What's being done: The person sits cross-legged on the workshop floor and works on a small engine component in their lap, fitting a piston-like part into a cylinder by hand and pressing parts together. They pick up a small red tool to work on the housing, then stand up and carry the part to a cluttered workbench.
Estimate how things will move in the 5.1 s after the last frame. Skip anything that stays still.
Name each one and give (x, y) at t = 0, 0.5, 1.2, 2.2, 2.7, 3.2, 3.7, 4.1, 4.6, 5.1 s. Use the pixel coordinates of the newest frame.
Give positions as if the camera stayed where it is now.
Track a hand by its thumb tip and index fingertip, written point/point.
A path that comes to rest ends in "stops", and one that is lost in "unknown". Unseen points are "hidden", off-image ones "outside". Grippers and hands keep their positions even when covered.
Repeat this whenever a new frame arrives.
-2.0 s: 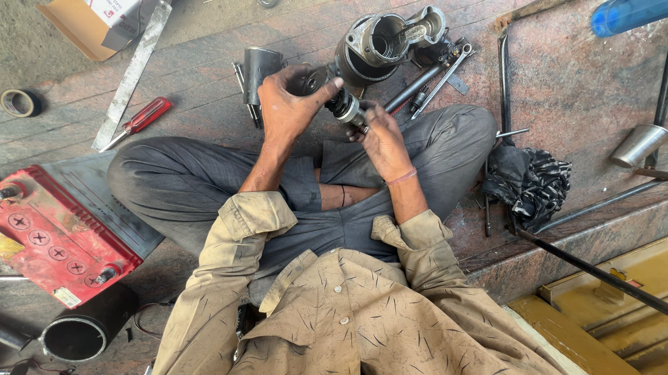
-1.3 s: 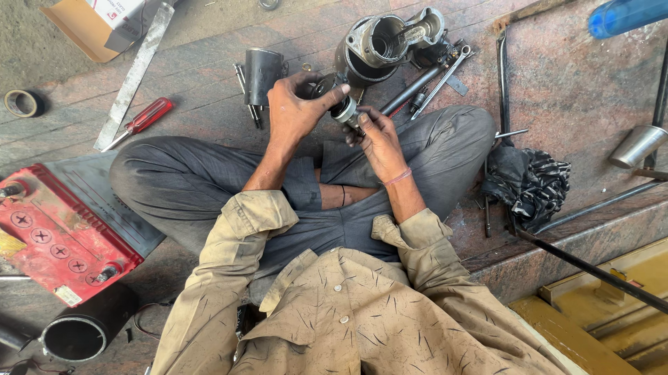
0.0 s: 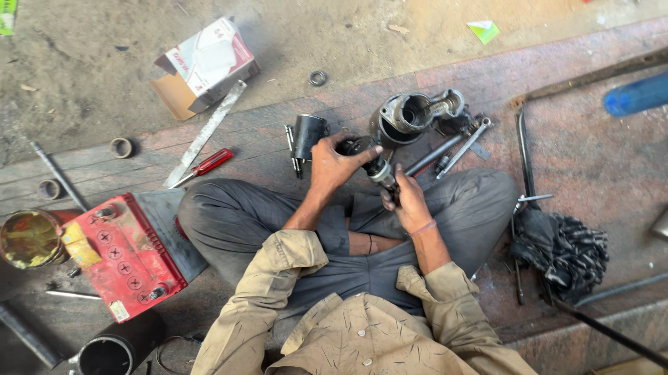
black and steel starter drive gear assembly: (374, 165) (371, 156) (370, 154) (379, 167) (363, 158) (369, 160) (359, 151) (366, 158) (360, 153) (367, 157)
left hand: (377, 151)/(356, 140) (378, 147)/(359, 138) (375, 140)/(354, 133) (386, 159)/(363, 156) (371, 144)/(346, 132) (377, 152)/(361, 128) (363, 135)/(336, 124) (375, 152)/(357, 140) (364, 142)/(337, 123) (375, 151)/(345, 123)
right hand: (399, 164)/(385, 177) (393, 171)/(385, 165) (381, 175)/(387, 164) (377, 182)/(395, 171) (368, 184)/(383, 168) (390, 169)/(374, 174) (369, 179)/(380, 165) (373, 176)/(379, 165) (384, 168)/(372, 172) (369, 181)/(386, 167)

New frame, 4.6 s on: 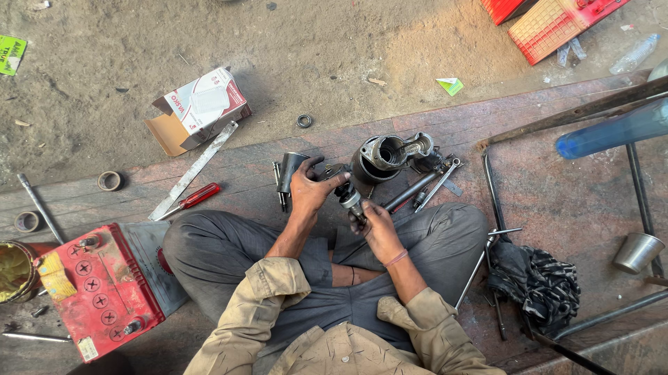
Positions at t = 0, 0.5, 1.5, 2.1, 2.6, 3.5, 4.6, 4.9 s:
left hand: (347, 178)/(322, 160) (356, 186)/(329, 160) (344, 180)/(324, 167) (343, 178)/(314, 152) (347, 180)/(323, 162) (354, 195)/(324, 141) (343, 180)/(317, 157) (344, 179)/(328, 168)
right hand: (366, 203)/(355, 207) (351, 215)/(368, 202) (349, 215)/(365, 205) (366, 203)/(354, 202) (352, 216)/(369, 205) (369, 211)/(353, 208) (360, 206)/(348, 214) (348, 214)/(363, 205)

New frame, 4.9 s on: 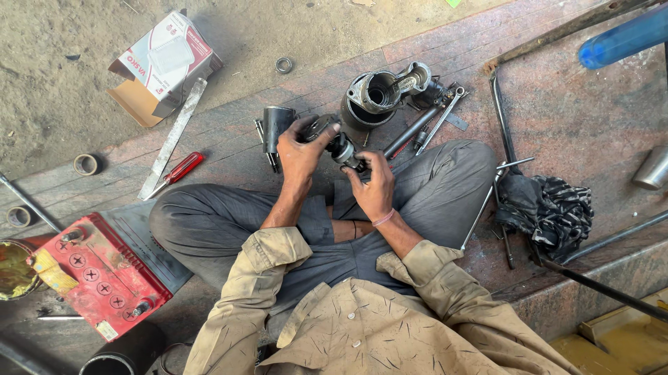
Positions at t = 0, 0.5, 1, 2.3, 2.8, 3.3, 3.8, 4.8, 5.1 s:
black and steel starter drive gear assembly: (335, 143) (340, 144) (330, 134) (313, 143) (319, 145) (326, 147) (318, 149) (328, 144) (323, 143)
left hand: (335, 129)/(317, 119) (343, 135)/(333, 117) (335, 118)/(302, 106) (316, 134)/(304, 109) (330, 143)/(287, 112) (345, 159)/(300, 109) (322, 137)/(283, 121) (340, 164)/(311, 114) (325, 136)/(296, 122)
right hand: (344, 167)/(359, 155) (363, 150)/(348, 163) (340, 162)/(352, 141) (332, 142)/(325, 150) (331, 160)/(325, 138) (343, 147)/(332, 148) (337, 150)/(332, 148) (351, 138)/(336, 150) (344, 141)/(339, 148)

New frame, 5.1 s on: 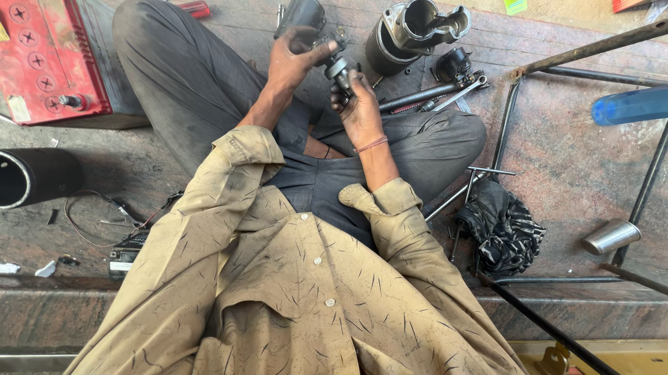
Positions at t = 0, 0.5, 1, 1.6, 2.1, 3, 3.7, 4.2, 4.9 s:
black and steel starter drive gear assembly: (332, 58) (320, 58) (342, 69) (323, 61) (331, 62) (334, 73) (334, 66) (325, 71) (320, 67)
left hand: (338, 45)/(316, 26) (315, 25)/(286, 8) (347, 59)/(332, 12) (319, 27)/(295, 12) (334, 48)/(324, 16) (344, 67)/(330, 15) (332, 50)/(318, 26) (319, 42)/(304, 17) (318, 53)/(313, 18)
right hand: (353, 66)/(345, 73) (343, 73)/(341, 72) (352, 76)/(340, 79) (339, 75)/(339, 71) (339, 82)/(345, 74) (359, 72)/(330, 85) (330, 91)/(349, 79) (340, 69)/(328, 74) (321, 80)/(334, 69)

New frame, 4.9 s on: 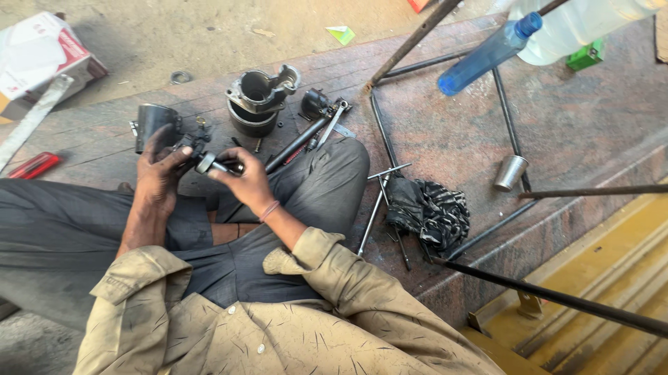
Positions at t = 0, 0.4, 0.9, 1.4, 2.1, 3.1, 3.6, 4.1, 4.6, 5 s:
black and steel starter drive gear assembly: (199, 157) (213, 164) (215, 147) (216, 150) (209, 149) (210, 154) (210, 149) (206, 150) stops
left hand: (190, 147)/(172, 118) (205, 153)/(177, 122) (207, 144)/(167, 117) (199, 143)/(185, 136) (220, 163)/(173, 120) (225, 170)/(194, 121) (225, 164)/(197, 123) (223, 164)/(188, 126) stops
right hand: (206, 168)/(213, 153) (222, 155)/(212, 171) (239, 149)/(235, 141) (236, 156)/(241, 140) (221, 169)/(224, 155) (230, 134)/(223, 135) (232, 134)/(222, 136) (211, 181)/(222, 164) (220, 162)/(231, 161) (222, 155)/(222, 150)

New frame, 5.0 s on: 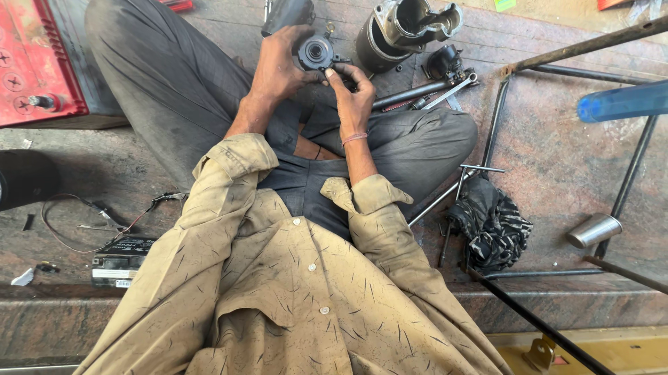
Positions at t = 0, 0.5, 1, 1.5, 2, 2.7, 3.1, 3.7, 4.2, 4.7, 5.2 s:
black and steel starter drive gear assembly: (316, 55) (316, 55) (313, 56) (313, 59) (316, 70) (313, 69) (309, 68) (312, 67) (308, 65) (297, 63) (295, 62)
left hand: (326, 78)/(311, 26) (326, 76)/(312, 26) (322, 75)/(317, 28) (322, 81)/(322, 30) (313, 91)/(324, 45) (311, 92)/(320, 45) (306, 91)/(317, 44) (309, 90)/(318, 43) (306, 87)/(315, 37) (294, 86)/(308, 41) (289, 85)/(302, 39)
right hand: (329, 71)/(330, 68) (330, 72)/(335, 67) (321, 73)/(344, 64) (331, 75)/(333, 62) (350, 70)/(345, 60) (340, 64)/(338, 58) (334, 69)/(335, 56) (333, 71)/(332, 57) (326, 75)/(328, 58) (320, 76)/(316, 60) (317, 69)/(317, 58)

